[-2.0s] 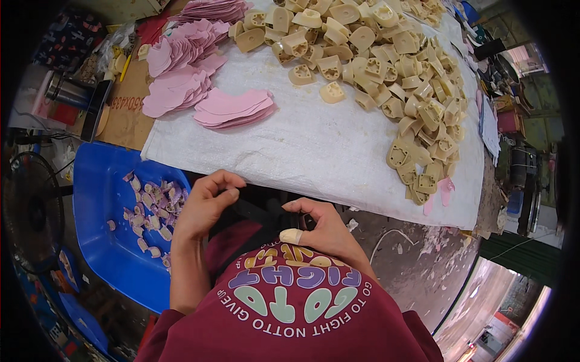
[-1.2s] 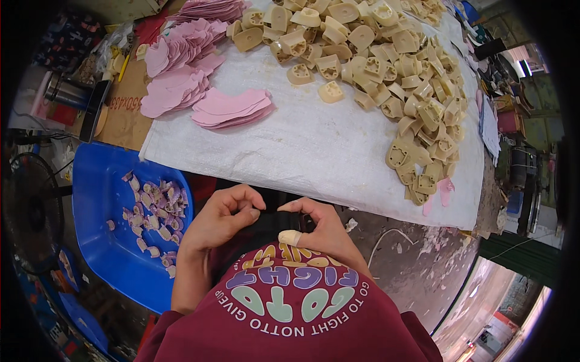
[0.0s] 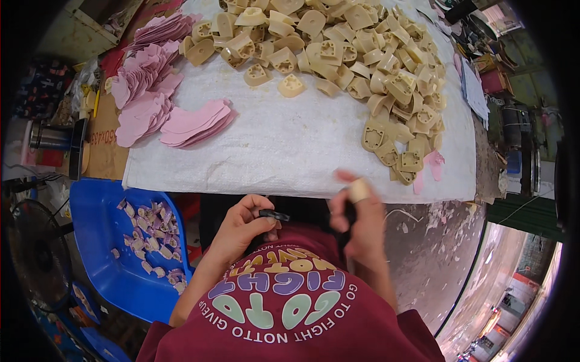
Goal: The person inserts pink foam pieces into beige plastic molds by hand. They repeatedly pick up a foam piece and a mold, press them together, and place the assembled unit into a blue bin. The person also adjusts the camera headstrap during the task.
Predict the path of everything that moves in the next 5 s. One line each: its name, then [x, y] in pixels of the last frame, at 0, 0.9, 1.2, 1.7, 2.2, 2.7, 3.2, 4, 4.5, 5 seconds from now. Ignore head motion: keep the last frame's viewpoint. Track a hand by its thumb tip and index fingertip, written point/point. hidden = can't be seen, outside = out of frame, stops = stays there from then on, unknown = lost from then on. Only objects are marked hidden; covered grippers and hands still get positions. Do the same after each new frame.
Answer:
left hand: [271, 218]/[270, 206] [292, 235]/[287, 213] [281, 229]/[278, 210] [281, 228]/[276, 214] [281, 227]/[271, 218] [285, 227]/[278, 215] [247, 194]/[267, 213] [266, 206]/[274, 188] [247, 207]/[260, 203] [223, 266]/[224, 255]
right hand: [356, 182]/[339, 174] [318, 184]/[281, 172] [297, 223]/[289, 208] [318, 261]/[312, 239] [311, 263]/[313, 256] [279, 242]/[276, 218] [283, 244]/[281, 217] [283, 247]/[280, 217] [301, 266]/[293, 236] [303, 262]/[294, 237]

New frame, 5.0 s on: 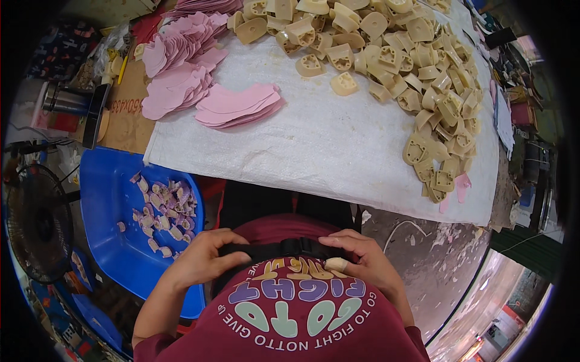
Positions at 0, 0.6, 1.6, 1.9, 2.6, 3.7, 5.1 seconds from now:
cream plastic heel mold: [344, 84] [344, 84] [344, 84] [344, 84] [344, 84] [344, 84] [325, 161]
pink foam piece: [238, 100] [238, 100] [238, 100] [238, 100] [238, 100] [270, 111] [278, 125]
left hand: [246, 259]/[247, 247] [213, 264]/[218, 255] [240, 252]/[241, 224] [268, 263]/[275, 236] [248, 212]/[253, 189] [279, 145]/[277, 121] [266, 116]/[284, 104]
right hand: [330, 264]/[323, 238] [340, 267]/[335, 244] [318, 265]/[312, 235] [313, 258]/[308, 226] [340, 223]/[335, 204] [302, 129]/[305, 121] [320, 176]/[329, 147]

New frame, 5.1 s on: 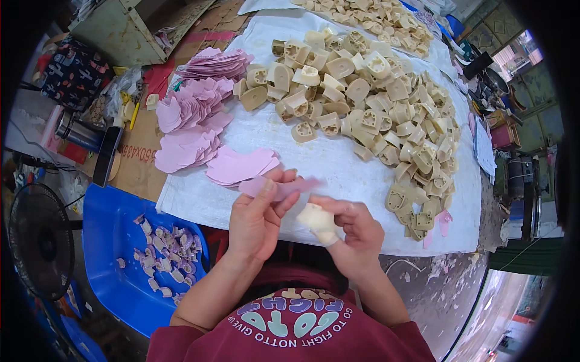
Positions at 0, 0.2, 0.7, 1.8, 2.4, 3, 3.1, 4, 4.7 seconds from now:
cream plastic heel mold: [315, 218] [305, 225] [310, 226] [310, 220] [318, 220] [312, 222] [302, 224] [306, 213] [308, 230]
pink foam piece: [277, 187] [289, 200] [289, 202] [327, 200] [304, 221] [304, 229] [298, 232] [301, 221] [319, 220]
left hand: [269, 181]/[282, 170] [277, 195]/[298, 183] [283, 200]/[306, 186] [301, 219]/[309, 195] [299, 216]/[310, 207] [303, 234]/[302, 224] [292, 235]/[289, 225] [297, 225]/[302, 220] [307, 220]/[302, 213]
right hand: [312, 229]/[318, 206] [314, 232]/[318, 215] [323, 235]/[326, 216] [324, 228]/[317, 214] [317, 225]/[318, 213] [312, 234]/[317, 213] [313, 237]/[319, 199] [315, 228]/[314, 207] [321, 226]/[322, 219]

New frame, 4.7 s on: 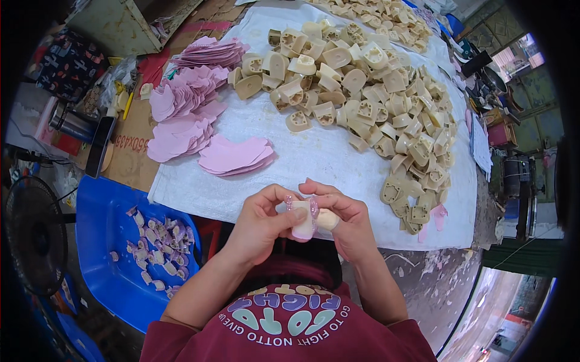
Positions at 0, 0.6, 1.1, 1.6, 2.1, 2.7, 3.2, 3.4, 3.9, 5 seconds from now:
cream plastic heel mold: [302, 220] [300, 201] [288, 199] [287, 197] [298, 203] [310, 215] [306, 210] [307, 205] [297, 192] hidden
pink foam piece: [313, 210] [293, 203] [277, 198] [293, 194] [287, 193] [306, 225] [304, 222] [305, 217] [299, 178] hidden
left hand: [301, 210]/[296, 203] [297, 201]/[296, 183] [275, 178]/[282, 154] [279, 177]/[285, 153] [285, 200]/[286, 158] [293, 224]/[319, 176] [303, 222]/[300, 196] [310, 215]/[296, 194] [309, 200]/[287, 183] [236, 178]/[214, 145]
right hand: [315, 216]/[316, 210] [310, 204]/[308, 196] [299, 200]/[293, 172] [292, 200]/[284, 173] [293, 221]/[292, 181] [317, 198]/[304, 190] [322, 195]/[310, 187] [322, 189]/[308, 183] [313, 183]/[300, 173] [262, 152]/[261, 147]

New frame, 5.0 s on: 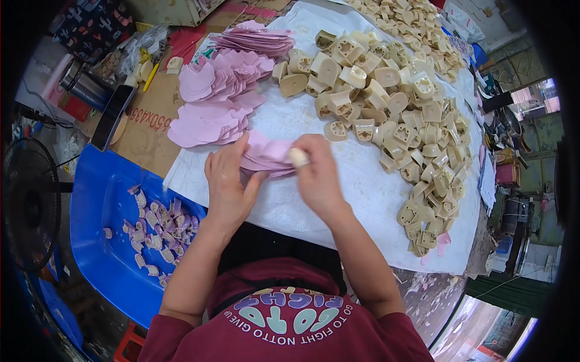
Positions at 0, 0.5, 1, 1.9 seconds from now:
beige plastic heel mold: [335, 131] [332, 128] [349, 152] [340, 223]
pink foam piece: [269, 149] [292, 177] [302, 179] [316, 183]
left hand: [263, 178]/[247, 139] [283, 168]/[289, 162] [286, 168]/[302, 160] [298, 173]/[314, 163]
right hand: [296, 156]/[296, 151] [330, 154]/[331, 135] [350, 169]/[359, 161] [348, 233]/[362, 215]

